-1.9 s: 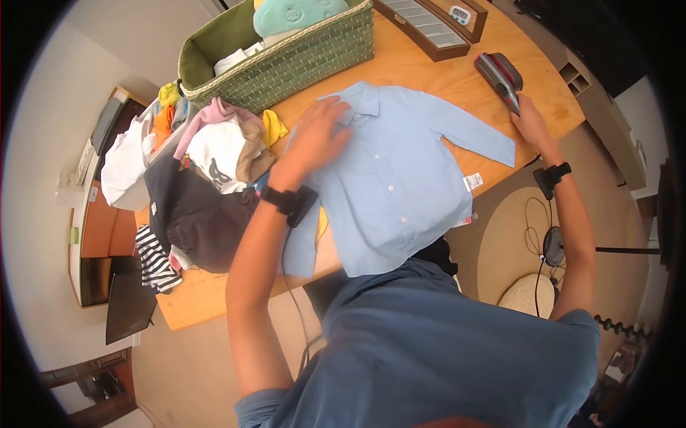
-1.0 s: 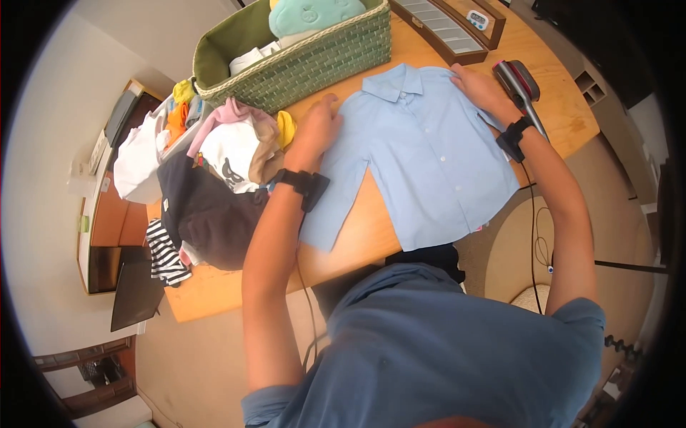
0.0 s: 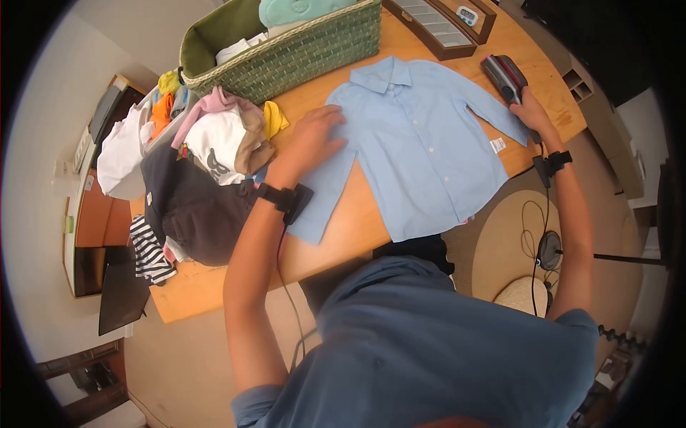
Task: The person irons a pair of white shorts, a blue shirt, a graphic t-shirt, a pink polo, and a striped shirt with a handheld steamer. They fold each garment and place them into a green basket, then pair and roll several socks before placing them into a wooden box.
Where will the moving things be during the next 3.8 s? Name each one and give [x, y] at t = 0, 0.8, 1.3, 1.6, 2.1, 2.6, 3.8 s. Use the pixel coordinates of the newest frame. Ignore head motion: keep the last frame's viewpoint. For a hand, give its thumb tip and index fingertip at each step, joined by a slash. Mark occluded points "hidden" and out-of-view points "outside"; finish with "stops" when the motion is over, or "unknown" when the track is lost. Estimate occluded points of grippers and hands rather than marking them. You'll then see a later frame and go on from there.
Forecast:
light blue button-up shirt: [427, 144] [427, 144] [427, 144] [427, 144] [427, 144] [427, 144] [437, 132]
gray and pink handheld steamer: [508, 86] [387, 123] [410, 218] [348, 125] [372, 207] [523, 83] [521, 78]
left hand: [341, 140]/[342, 122] [332, 151]/[336, 128] [327, 141]/[334, 121] [303, 120]/[314, 107] [305, 116]/[313, 107] [328, 122]/[316, 120] [349, 98]/[355, 84]
right hand: [515, 105]/[522, 95] [430, 137]/[421, 130] [461, 220]/[446, 205] [384, 142]/[383, 135] [422, 219]/[402, 200] [529, 109]/[533, 103] [505, 117]/[469, 60]

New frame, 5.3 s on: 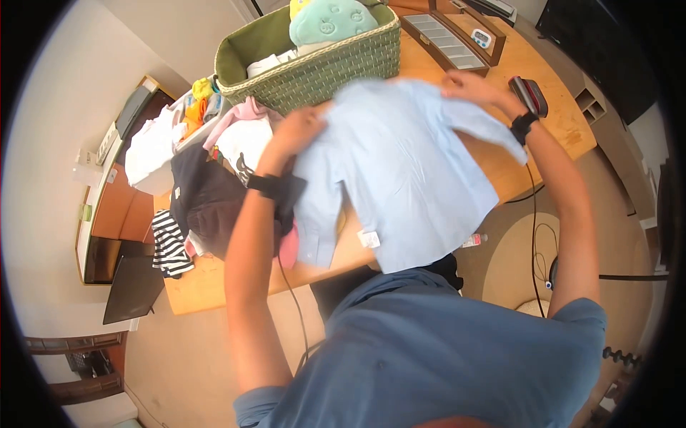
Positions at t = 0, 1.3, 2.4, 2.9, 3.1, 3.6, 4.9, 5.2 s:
gray and pink handheld steamer: [530, 98] [530, 98] [437, 108] [523, 131] [524, 114] [450, 129] [427, 236] [360, 185]
left hand: [324, 122]/[319, 119] [364, 186]/[367, 155] [372, 159]/[369, 135] [374, 158]/[371, 134] [374, 158]/[370, 134] [373, 158]/[370, 134] [335, 151]/[338, 137] [327, 136]/[336, 132]
right hand: [444, 95]/[446, 84] [509, 115]/[501, 103] [460, 137]/[457, 135] [527, 159]/[525, 156] [533, 149]/[529, 144] [492, 143]/[488, 137] [481, 227]/[467, 219] [421, 209]/[414, 192]

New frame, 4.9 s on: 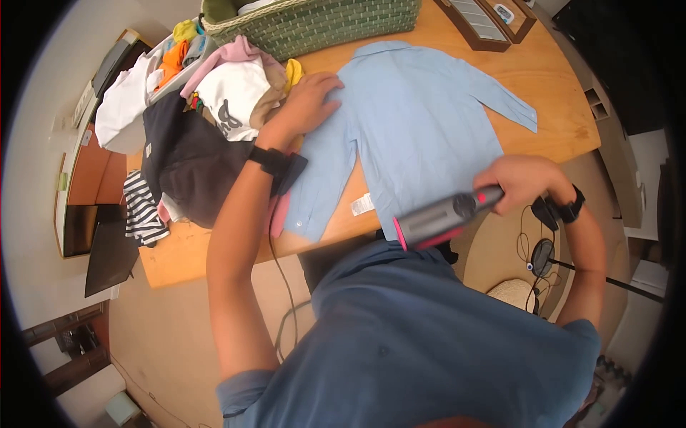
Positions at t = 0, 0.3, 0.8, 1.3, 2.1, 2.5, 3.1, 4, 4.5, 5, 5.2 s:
light blue button-up shirt: [421, 134] [421, 134] [421, 134] [421, 134] [440, 147] [453, 112] hidden [408, 113] [413, 108] [429, 117] [430, 121]
gray and pink handheld steamer: [448, 214] [385, 143] [402, 208] [553, 90] [549, 94] stops
left hand: [336, 103]/[341, 87] [329, 85]/[339, 81] [327, 85]/[336, 79] [364, 60]/[358, 48] [407, 68]/[401, 54] [433, 7]/[421, 5] outside [340, 141]/[326, 123] [344, 147]/[336, 121] [346, 157]/[346, 142] [346, 160]/[346, 148]
right hand: [498, 209]/[483, 198] [439, 180]/[432, 160] [454, 219]/[439, 199] [555, 124]/[561, 111] [496, 114]/[496, 90] [498, 97]/[490, 86] unknown

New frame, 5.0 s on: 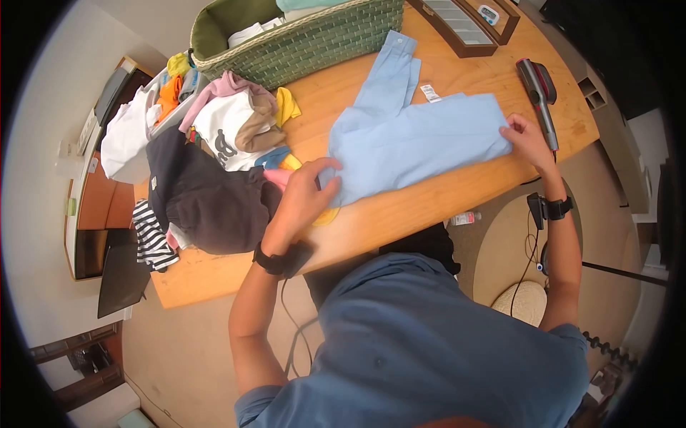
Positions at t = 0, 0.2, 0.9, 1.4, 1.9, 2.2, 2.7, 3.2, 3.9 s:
light blue button-up shirt: [413, 137] [413, 141] [413, 151] [410, 156] [414, 164] [419, 165] [416, 165] [398, 168] [387, 169]
left hand: [338, 182]/[337, 168] [338, 185]/[337, 173] [346, 180]/[329, 154] [349, 167]/[334, 150] [346, 172]/[335, 154] [343, 173]/[345, 162] [335, 173]/[347, 166] [317, 162]/[319, 153] [329, 168]/[327, 147]
right hand: [502, 129]/[507, 131] [507, 126]/[512, 130] [484, 147]/[486, 136] [416, 101]/[424, 85] [456, 115]/[430, 72] [475, 135]/[447, 84] [478, 131]/[458, 118] [450, 162]/[448, 146] [406, 167]/[393, 151]

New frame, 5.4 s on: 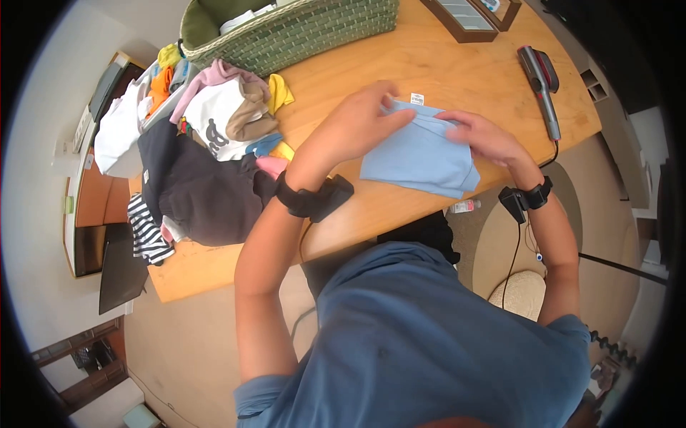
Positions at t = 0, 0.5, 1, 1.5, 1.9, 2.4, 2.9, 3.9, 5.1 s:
light blue button-up shirt: [420, 155] [420, 152] [390, 146] [371, 115] outside [240, 18] stops
burger graphic t-shirt with tan sleeves: [228, 117] [228, 117] [228, 117] [228, 117] [228, 117] [228, 117] [228, 121] [326, 114] [348, 124]
left hand: [411, 119]/[395, 98] [391, 134]/[381, 121] [364, 115]/[366, 104] [308, 84]/[328, 84] [297, 84]/[321, 92] [303, 85]/[327, 93] [312, 88]/[331, 102] [300, 109]/[318, 105] [269, 89]/[282, 85]
right hand: [447, 131]/[437, 126] [419, 129]/[414, 81] [403, 136]/[385, 102] [412, 115]/[388, 112] outside [225, 6]/outside [230, 100]/[221, 92] [364, 105]/[343, 85] [364, 73]/[364, 75]

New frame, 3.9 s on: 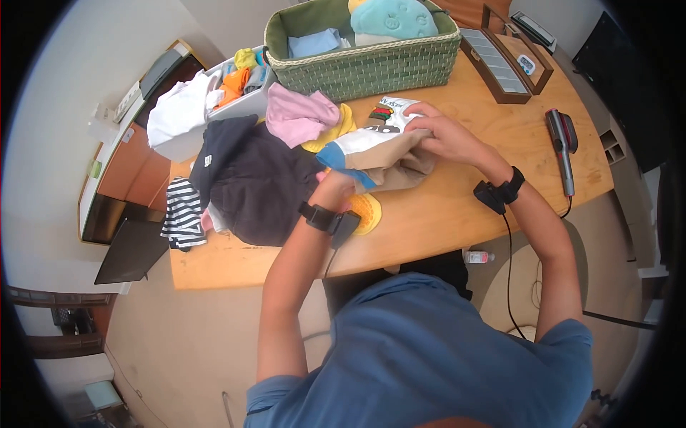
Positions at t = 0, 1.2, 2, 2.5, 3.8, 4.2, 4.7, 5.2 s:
burger graphic t-shirt with tan sleeves: [384, 148] [406, 160] [402, 165] [416, 131] [431, 195] [434, 193] [428, 193] [424, 193]
left hand: [367, 139]/[381, 139] [353, 115]/[361, 114] [332, 100]/[332, 101] [194, 69]/[208, 60] [335, 132]/[325, 110] [398, 151]/[401, 133] [393, 126]/[391, 128] [385, 139]/[376, 122]
right hand: [419, 146]/[405, 126] [431, 120]/[428, 122] [432, 150]/[426, 134] [587, 93]/[575, 79] [553, 142]/[543, 134] [558, 150]/[549, 143] [566, 161]/[563, 154] [466, 159]/[461, 142]

